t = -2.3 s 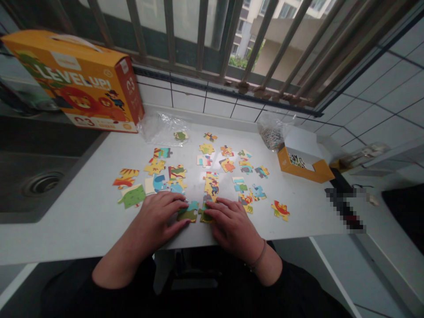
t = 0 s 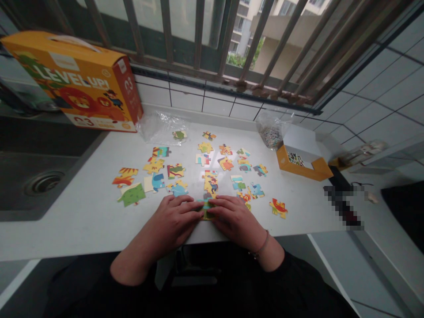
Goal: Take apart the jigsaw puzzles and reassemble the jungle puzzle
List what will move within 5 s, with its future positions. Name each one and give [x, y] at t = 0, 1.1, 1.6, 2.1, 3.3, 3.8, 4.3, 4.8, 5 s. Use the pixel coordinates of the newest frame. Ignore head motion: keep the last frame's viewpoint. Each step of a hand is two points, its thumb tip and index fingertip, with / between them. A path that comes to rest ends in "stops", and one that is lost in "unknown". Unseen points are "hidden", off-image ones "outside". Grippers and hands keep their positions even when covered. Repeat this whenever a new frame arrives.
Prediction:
left hand: [194, 220]/[206, 217] [203, 224]/[211, 205] [205, 225]/[210, 213] [205, 220]/[207, 217] [196, 224]/[208, 216] [201, 223]/[208, 218] [201, 219]/[206, 215] stops
right hand: [215, 219]/[208, 213] [229, 211]/[229, 193] [222, 213]/[216, 208] [224, 217]/[224, 220] [220, 231]/[219, 235] [220, 227]/[216, 227] unknown

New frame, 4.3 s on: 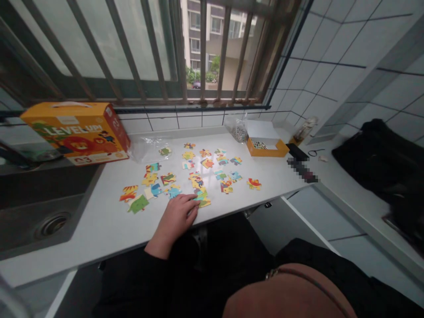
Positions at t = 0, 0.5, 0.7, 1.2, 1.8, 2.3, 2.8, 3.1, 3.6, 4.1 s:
left hand: [196, 207]/[200, 205] [195, 207]/[199, 206] [197, 209]/[198, 206] [199, 212]/[198, 205] [200, 214]/[198, 204] [199, 216]/[198, 208] [164, 182]/[162, 181] [131, 184]/[132, 183] [138, 179]/[140, 177] [155, 171]/[151, 163]

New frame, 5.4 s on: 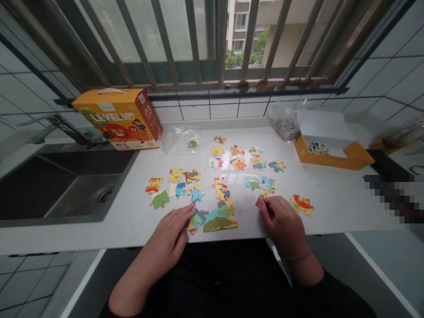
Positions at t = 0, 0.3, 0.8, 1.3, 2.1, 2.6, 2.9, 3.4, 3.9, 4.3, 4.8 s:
yellow, red and grey puzzle piece: [262, 201] [262, 201] [262, 201] [262, 201] [262, 201] [262, 201] [262, 201] [262, 201] [262, 201] [267, 202] [273, 212]
left hand: [185, 227]/[196, 214] [185, 233]/[195, 220] [194, 235]/[197, 218] [197, 232]/[202, 225] [201, 238]/[207, 223] [200, 240]/[207, 224] [202, 240]/[206, 222] [207, 242]/[208, 223] [206, 236]/[207, 224] [220, 234]/[223, 223] [220, 234]/[223, 223]
right hand: [261, 204]/[262, 206] [261, 207]/[260, 207] [230, 231]/[223, 222] [231, 231]/[224, 222] [230, 230]/[224, 222] [230, 231]/[224, 222] [230, 231]/[224, 223] [231, 231]/[224, 222] [232, 242]/[224, 235] [269, 209]/[268, 199] [270, 213]/[268, 199]

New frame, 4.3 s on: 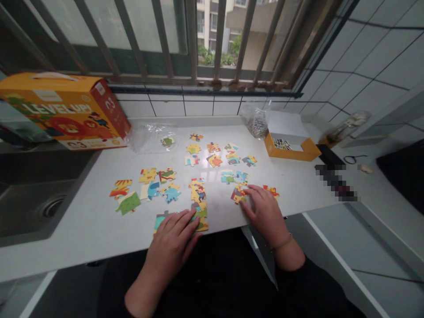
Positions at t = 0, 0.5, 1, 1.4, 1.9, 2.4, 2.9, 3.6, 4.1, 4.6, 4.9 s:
yellow, red and grey puzzle piece: [239, 195] [243, 203] [253, 201] [257, 201] [250, 196] stops
red lion mane puzzle piece: [272, 192] [272, 192] [272, 192] [272, 192] [272, 192] [264, 198] [227, 214] [247, 199] [240, 201] [234, 203] [234, 203]
right hand: [242, 202]/[241, 193] [243, 205]/[241, 193] [253, 200]/[253, 193] [255, 200]/[263, 210] [272, 195]/[273, 184] [261, 195]/[263, 192] [227, 212]/[229, 205] [250, 198]/[256, 197] [242, 199]/[249, 198] [197, 152]/[191, 146] [195, 153]/[191, 144]

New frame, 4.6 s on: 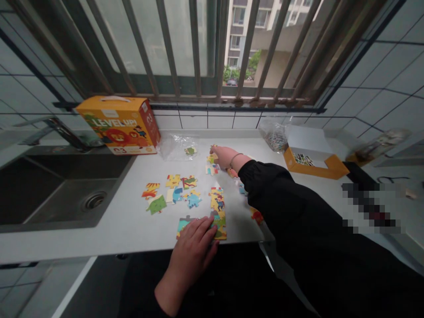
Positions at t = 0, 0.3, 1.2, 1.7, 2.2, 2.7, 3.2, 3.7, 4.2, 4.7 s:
red lion mane puzzle piece: [256, 215] [256, 215] [256, 215] [256, 215] [262, 213] [260, 214] [248, 206] [230, 209] stops
yellow and light green puzzle piece: [212, 159] [213, 158] [236, 227] stops
left hand: [214, 240]/[217, 229] [214, 241]/[217, 229] [214, 239]/[219, 228] [215, 240]/[224, 227] [217, 240]/[224, 228] [215, 239]/[221, 227] [221, 236]/[224, 232] [221, 237]/[224, 233] [222, 237]/[223, 232] [225, 239]/[224, 230]
right hand: [217, 160]/[212, 154] [215, 161]/[211, 153] [231, 222]/[231, 217] [231, 221]/[230, 215] [261, 220]/[257, 207] [258, 222]/[254, 209] [243, 207]/[242, 200] [227, 207]/[225, 200] [227, 210]/[225, 203] [226, 215]/[226, 203]

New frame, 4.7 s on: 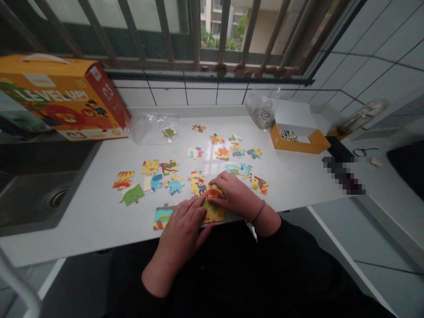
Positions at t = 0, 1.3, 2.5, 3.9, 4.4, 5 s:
right hand: [211, 199]/[210, 188] [229, 188]/[224, 184] [216, 198]/[213, 186] [221, 189]/[218, 186] [221, 189]/[219, 188] [263, 193]/[259, 181]

